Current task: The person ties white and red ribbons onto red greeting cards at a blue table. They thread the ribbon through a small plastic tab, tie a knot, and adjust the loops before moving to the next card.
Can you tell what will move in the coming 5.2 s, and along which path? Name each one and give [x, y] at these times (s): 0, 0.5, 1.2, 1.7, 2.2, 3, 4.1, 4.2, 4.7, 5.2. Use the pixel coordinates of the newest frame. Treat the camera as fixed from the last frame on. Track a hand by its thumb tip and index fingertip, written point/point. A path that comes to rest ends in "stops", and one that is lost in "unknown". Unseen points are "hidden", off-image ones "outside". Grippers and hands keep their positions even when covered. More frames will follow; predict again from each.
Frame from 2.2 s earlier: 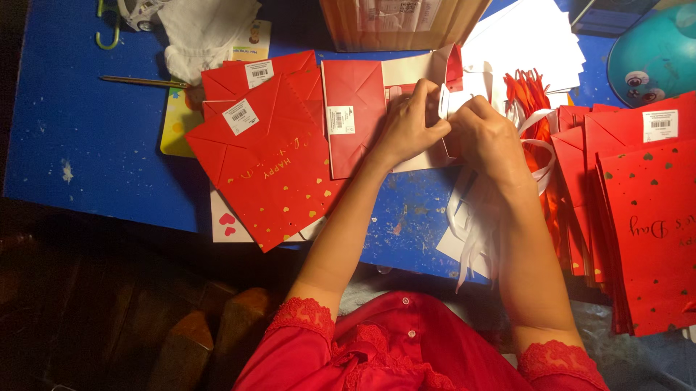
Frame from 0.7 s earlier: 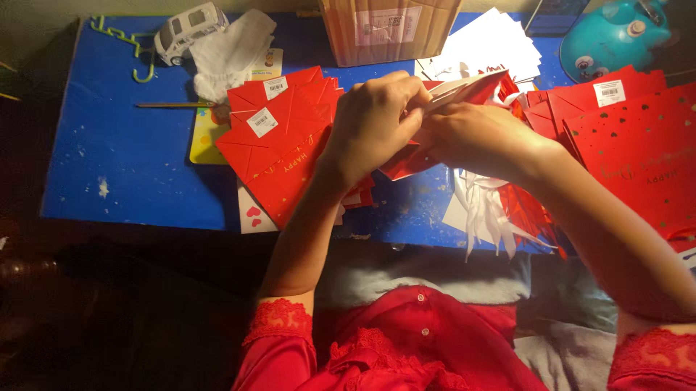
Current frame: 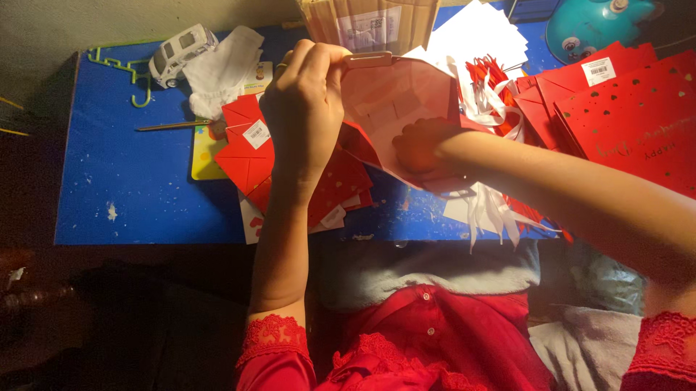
white and red "Packed with Love" gift bag: [397, 119] [400, 121] [416, 126] [414, 173] [422, 179] [305, 151] [289, 170] stops
red Valentine's Day gift bag with gold hearts: [642, 130] [642, 130] [642, 130] [642, 130] [642, 130] [642, 130] [642, 130] [657, 161] [653, 141] [487, 115]
red ribbon handle: hidden hidden hidden [686, 221] [686, 221] [686, 221] [686, 221] [686, 221] [606, 188] [512, 150]
left hand: [340, 61]/[340, 58] [349, 65]/[350, 59] [312, 100]/[351, 88] [349, 152]/[358, 136] [366, 164]/[368, 141] [331, 152]/[297, 129] [654, 277]/[694, 229] [643, 270]/[679, 220] [624, 203]/[626, 191] [478, 186]/[496, 166]
right hand: [407, 170]/[408, 155] [405, 164]/[410, 161] [548, 60]/[516, 52] [463, 140]/[455, 124] [474, 140]/[466, 129] [347, 181]/[345, 141] [692, 260]/outside outside [695, 250]/outside [559, 139]/[575, 101]

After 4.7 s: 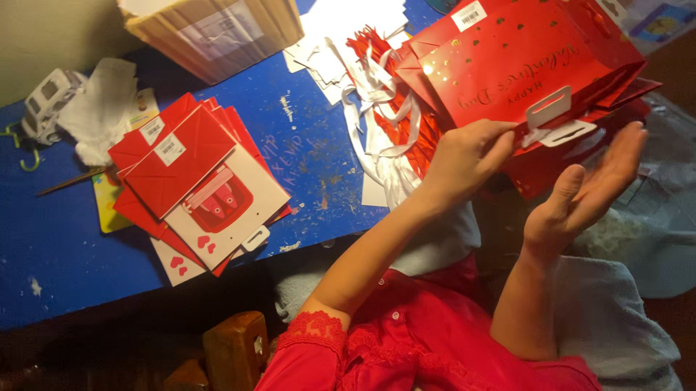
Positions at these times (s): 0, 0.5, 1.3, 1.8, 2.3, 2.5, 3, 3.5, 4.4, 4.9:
red Valentine's Day gift bag with gold hearts: [520, 67] [353, 81] [288, 111] [297, 120] [294, 122] [295, 122] [293, 120] [294, 118] stops
red ribbon handle: [488, 126] [378, 114] [334, 99] [336, 106] [333, 102] [331, 104] [326, 100] [323, 95] [324, 96] [328, 105]
left hand: [512, 136]/[514, 122] [333, 164]/[331, 142] [332, 84]/[316, 70] [332, 92]/[326, 97] [340, 102]/[326, 98] [331, 97]/[324, 101] [323, 91]/[316, 96] [319, 92]/[313, 96] [315, 91]/[312, 96] [329, 87]/[323, 87]
right hand: [577, 167]/[637, 138] [424, 90]/[431, 46] [322, 53]/[315, 25] [344, 54]/[338, 38] [352, 62]/[340, 58] [351, 62]/[341, 55] [338, 77]/[332, 63] [332, 96]/[332, 90] [335, 81]/[333, 82] [334, 79]/[335, 84]

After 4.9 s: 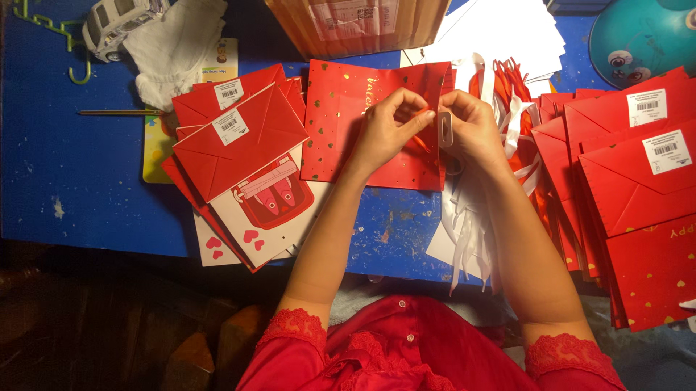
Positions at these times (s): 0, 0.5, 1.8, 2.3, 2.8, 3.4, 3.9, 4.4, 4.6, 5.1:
red ribbon handle: [419, 130] [412, 127] [411, 129] [413, 128] [407, 120] [403, 116] [398, 109] [394, 103] [401, 97] [400, 103]
left hand: [431, 115]/[423, 110] [415, 105]/[414, 106] [406, 93]/[409, 96] [422, 103]/[420, 86] [407, 89]/[406, 87] [410, 92]/[408, 91] [404, 90]/[404, 91] [408, 92]/[408, 96] [416, 97]/[409, 91] [415, 96]/[411, 97]
right hand: [437, 105]/[436, 109] [440, 110]/[432, 102] [441, 104]/[435, 105] [441, 106]/[433, 102] [437, 107]/[431, 102] [434, 109]/[426, 105] [432, 109]/[425, 107] [433, 105]/[426, 101] [434, 106]/[428, 101] [440, 97]/[435, 93]

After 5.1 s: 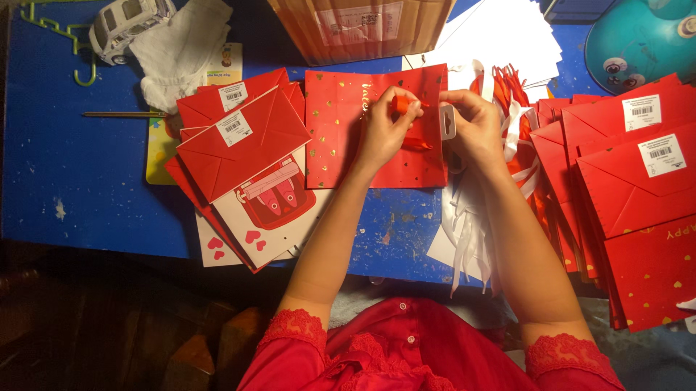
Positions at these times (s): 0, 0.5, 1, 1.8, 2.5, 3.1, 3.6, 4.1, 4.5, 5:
red ribbon handle: [402, 109] [401, 112] [405, 114] [408, 112] [409, 115] [409, 114] [361, 108] [357, 99] stops
left hand: [417, 102]/[413, 102] [418, 103]/[416, 104] [424, 109]/[419, 105] [423, 109]/[419, 103] [425, 114]/[424, 99] [424, 112]/[421, 104] [438, 145]/[424, 135] [431, 139]/[416, 126] [423, 121]/[408, 114] [418, 124]/[401, 119]
right hand: [442, 103]/[437, 99] [441, 102]/[440, 102] [439, 108]/[436, 105] [435, 110]/[432, 108] [436, 109]/[434, 107] [435, 110]/[431, 104] [439, 106]/[435, 100] [439, 107]/[435, 95] [429, 120]/[429, 110] [421, 131]/[426, 121]

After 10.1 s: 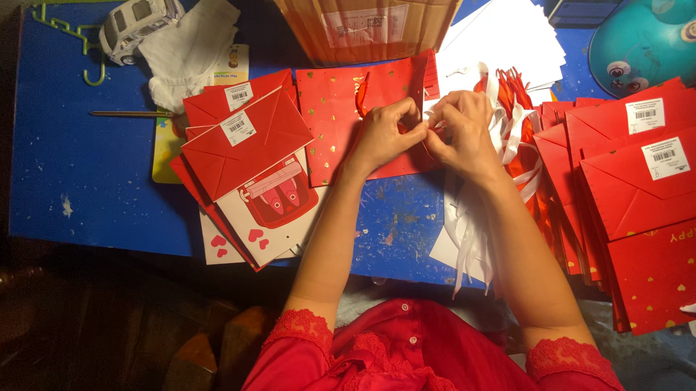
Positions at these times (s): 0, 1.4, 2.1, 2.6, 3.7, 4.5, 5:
red ribbon handle: [362, 102] [361, 116] [404, 128] stops
left hand: [426, 125]/[410, 124] [428, 128]/[414, 125] [434, 131]/[415, 126] [431, 129]/[417, 126] [432, 130]/[417, 127] [425, 137]/[425, 127] [423, 135]/[424, 124]
right hand: [428, 134]/[437, 125] [428, 135]/[437, 127] [431, 137]/[436, 125] [436, 131]/[442, 124] [437, 130]/[452, 124] [445, 127]/[452, 111] [435, 135]/[442, 123]

